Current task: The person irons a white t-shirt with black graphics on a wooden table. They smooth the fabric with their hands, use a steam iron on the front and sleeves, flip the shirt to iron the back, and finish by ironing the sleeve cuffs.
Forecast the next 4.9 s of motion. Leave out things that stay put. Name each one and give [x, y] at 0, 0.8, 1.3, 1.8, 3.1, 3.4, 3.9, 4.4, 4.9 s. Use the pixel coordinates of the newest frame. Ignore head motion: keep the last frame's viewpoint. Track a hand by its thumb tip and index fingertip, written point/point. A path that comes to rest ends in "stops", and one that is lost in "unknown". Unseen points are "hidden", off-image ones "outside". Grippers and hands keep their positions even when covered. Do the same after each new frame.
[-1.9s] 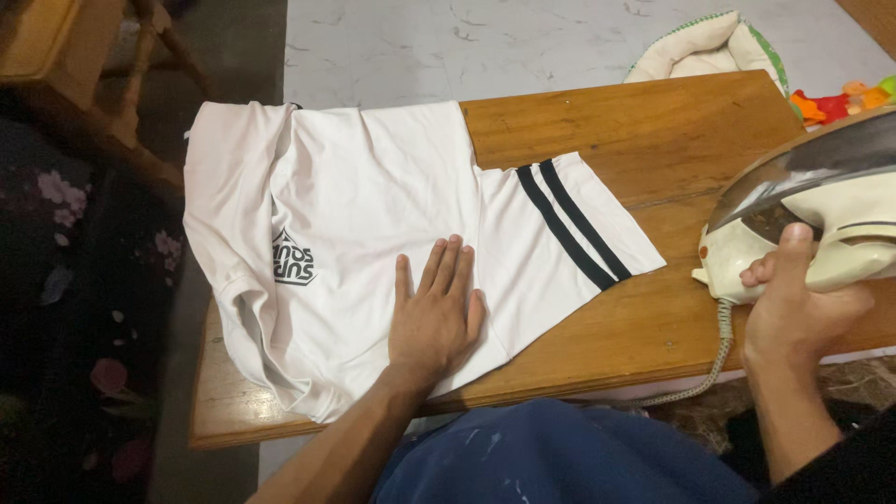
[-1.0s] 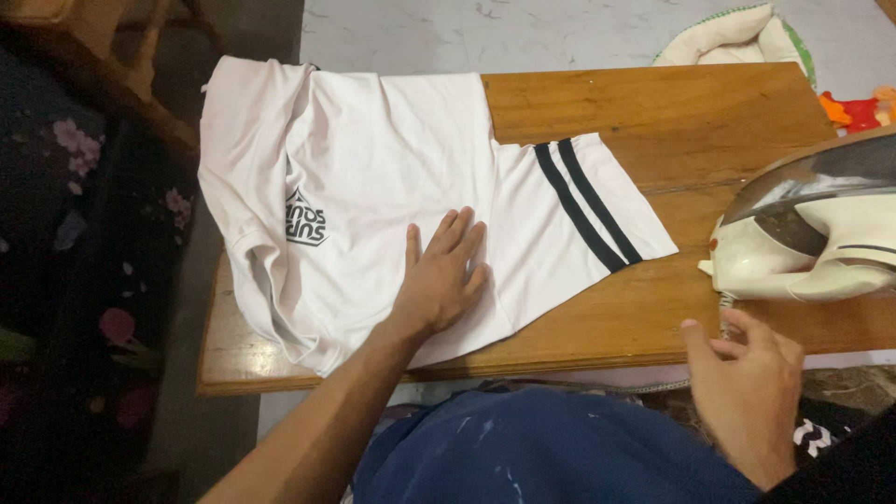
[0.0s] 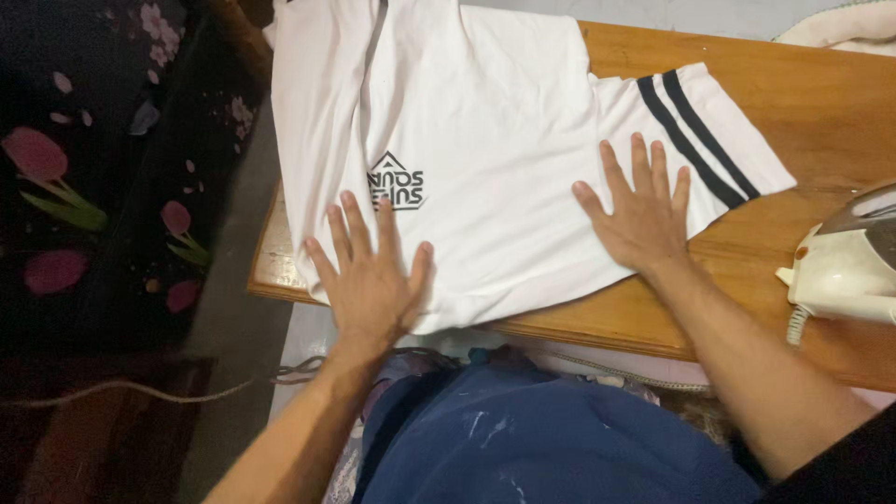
white t-shirt with black graphics: [451, 161] [443, 154] [432, 156] [436, 166] [435, 152] stops
cream electric iron: [851, 259] [851, 259] [851, 259] [851, 259] [851, 259] [851, 259] [890, 266] [793, 236] [558, 257]
left hand: [427, 245]/[380, 198] [326, 185]/[300, 149] [267, 251]/[252, 258] [402, 176]/[370, 136] [514, 283]/[455, 204] [528, 297]/[482, 210] [589, 288]/[561, 208] [522, 263]/[483, 189] [516, 283]/[459, 201]
right hand: [577, 190]/[607, 145] [623, 178]/[656, 145] [628, 180]/[678, 153] [530, 242]/[568, 190] [629, 179]/[658, 136] [593, 268]/[637, 221] [856, 314]/[879, 314] [858, 155]/[828, 198] [532, 179]/[565, 230]

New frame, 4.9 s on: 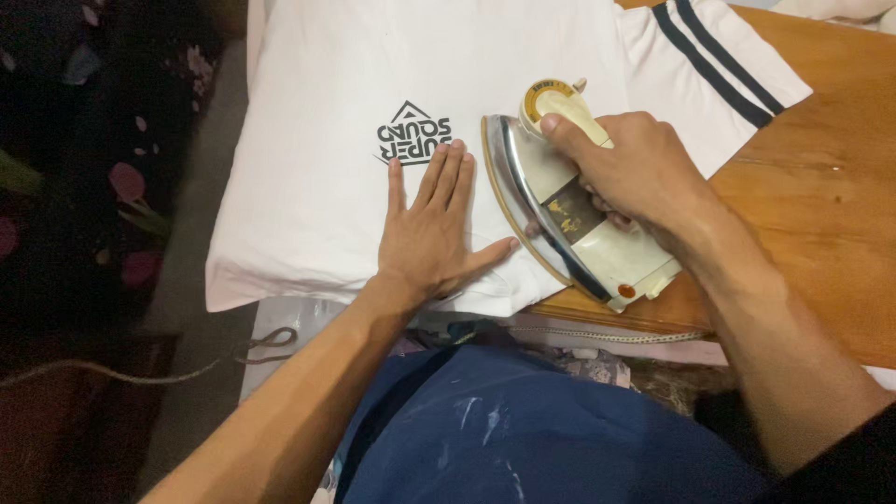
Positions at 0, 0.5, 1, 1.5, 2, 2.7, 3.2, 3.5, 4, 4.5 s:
cream electric iron: [577, 207] [598, 214] [617, 217] [649, 201] [674, 190] [663, 156] [692, 199] [718, 231] [688, 169] [599, 155]
left hand: [517, 243]/[462, 154] [485, 180]/[465, 127] [485, 179]/[463, 125] [488, 181]/[463, 123] [493, 178]/[464, 129] [511, 166]/[485, 101] [524, 180]/[485, 102] [526, 178]/[486, 96] [574, 267]/[530, 170] [489, 188]/[432, 110]
right hand: [548, 128]/[576, 186] [550, 139]/[572, 201] [555, 158]/[580, 215] [593, 143]/[616, 205] [616, 129]/[626, 194] [637, 76]/[652, 139] [642, 140]/[678, 201] [678, 161]/[705, 217] [672, 74]/[692, 131] [598, 63]/[603, 123]

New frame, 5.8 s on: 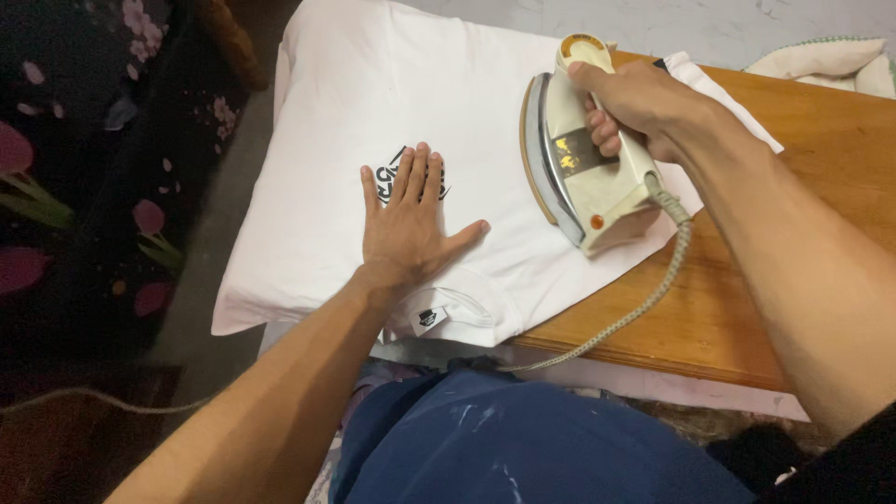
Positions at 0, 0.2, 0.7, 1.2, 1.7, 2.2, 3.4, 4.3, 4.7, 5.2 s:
cream electric iron: [582, 151] [606, 190] [607, 200] [558, 227] [561, 268] [547, 279] [529, 238] [483, 197] [462, 183] [463, 150]
left hand: [484, 228]/[432, 153] [484, 227]/[433, 154] [463, 252]/[393, 190] [429, 262]/[374, 207] [429, 269]/[374, 211] [400, 230]/[360, 187] [401, 232]/[354, 185] [381, 199]/[348, 149] stops
right hand: [574, 70]/[596, 107] [584, 121]/[612, 162] [582, 121]/[610, 165] [513, 178]/[552, 201] [512, 214]/[560, 254] [507, 223]/[550, 265] [504, 155]/[541, 217] [446, 117]/[491, 176] [434, 85]/[460, 147] [430, 54]/[467, 111]

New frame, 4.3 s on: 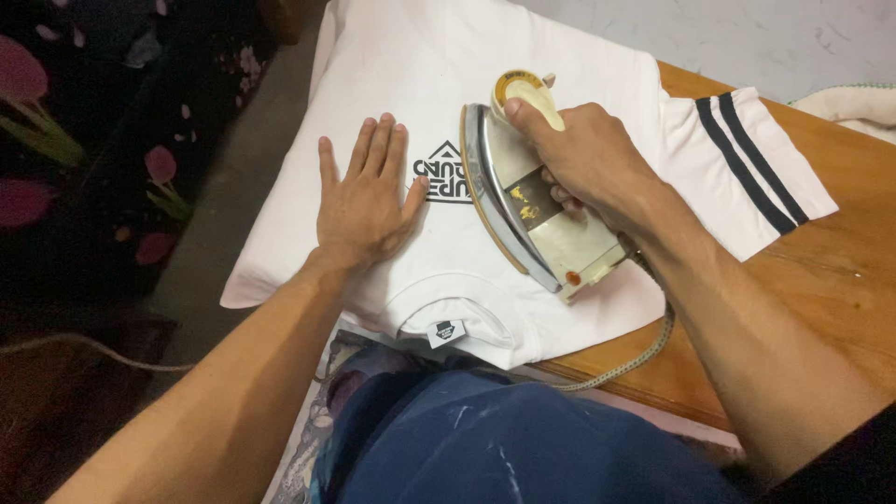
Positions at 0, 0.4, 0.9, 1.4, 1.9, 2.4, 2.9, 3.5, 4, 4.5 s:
cream electric iron: [535, 196] [514, 178] [517, 144] [551, 123] [592, 104] [621, 100] [632, 114] [570, 247] [583, 269] [585, 289]
left hand: [422, 181]/[396, 125] [421, 182]/[395, 125] [421, 184]/[396, 127] [422, 183]/[396, 127] [422, 182]/[396, 126] [423, 180]/[396, 123] [426, 186]/[399, 128] [435, 189]/[399, 127] [424, 211]/[416, 164] [414, 218]/[404, 174]
right hand: [513, 107]/[546, 176] [505, 72]/[520, 140] [504, 39]/[529, 105] [529, 24]/[558, 89] outside/[608, 69] outside/[644, 42] [663, 5]/[661, 55] [561, 164]/[579, 233] [548, 206]/[598, 270] [548, 246]/[575, 276]

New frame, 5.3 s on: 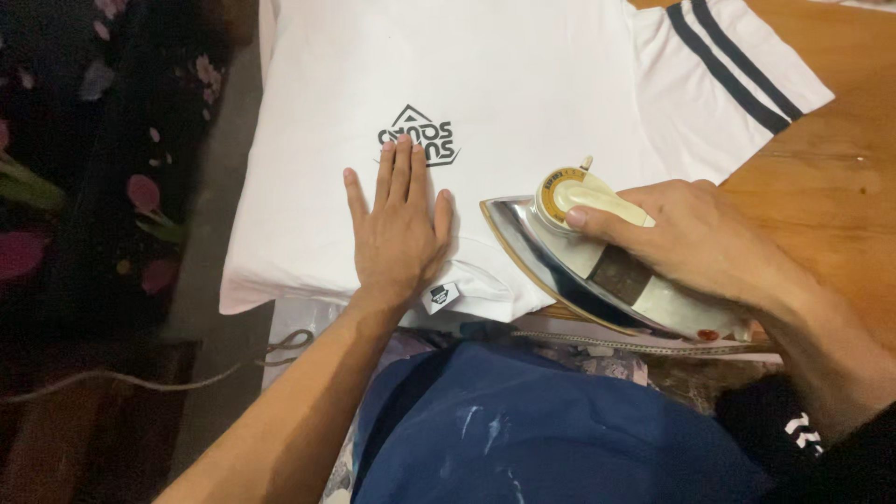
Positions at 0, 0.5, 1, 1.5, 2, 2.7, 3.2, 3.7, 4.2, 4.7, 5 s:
white t-shirt with black graphics: [434, 109] [434, 109] [434, 109] [434, 109] [434, 109] [434, 109] [434, 109] [433, 123] [484, 124] [476, 120] [502, 123]
cream electric iron: [610, 266] [789, 203] outside outside outside outside outside stops
left hand: [444, 197]/[413, 148] [443, 197]/[409, 148] [442, 197]/[410, 149] [439, 199]/[410, 146] [461, 218]/[482, 163] [465, 220]/[483, 164] [469, 219]/[485, 172] [429, 248]/[415, 171] [556, 204]/[525, 141] [427, 167]/[396, 101] [516, 202]/[465, 148]

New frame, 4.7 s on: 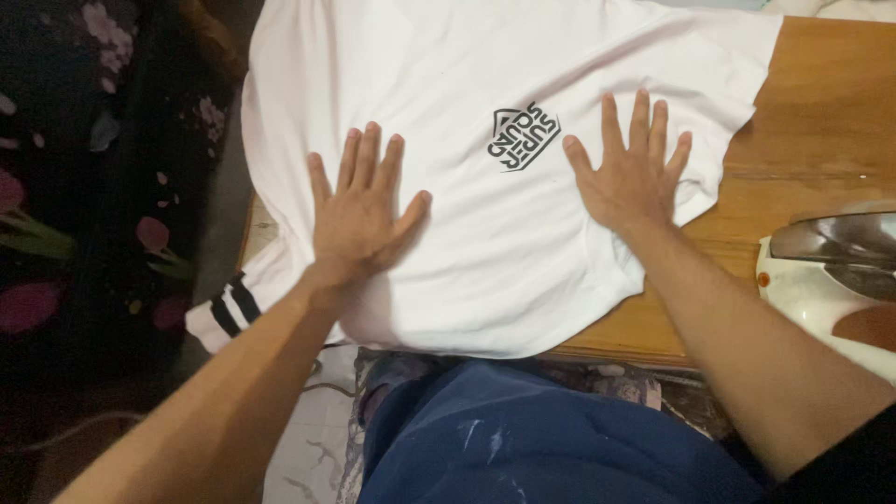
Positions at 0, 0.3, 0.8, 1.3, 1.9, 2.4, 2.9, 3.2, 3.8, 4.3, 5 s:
white t-shirt with black graphics: [469, 147] [493, 148] [480, 161] [458, 155] [464, 161] stops
cream electric iron: [837, 273] [837, 273] [837, 273] [837, 273] [837, 273] [837, 273] outside outside [710, 226] [634, 195] [618, 137]
left hand: [422, 196]/[390, 137] [511, 224]/[459, 176] [349, 126]/[321, 79] [315, 203]/[248, 190] [402, 200]/[357, 152] [414, 218]/[364, 161] [622, 301]/[624, 224] [618, 339]/[629, 258] [555, 227]/[533, 168] [515, 211]/[479, 139] [514, 213]/[480, 143]
right hand: [568, 144]/[610, 97] [609, 100]/[639, 55] [600, 206]/[647, 167] [586, 139]/[615, 90] [601, 173]/[641, 128] [629, 309]/[674, 263] [844, 325]/outside outside [699, 109]/[708, 163] [622, 89]/[635, 147] [604, 43]/[627, 96]

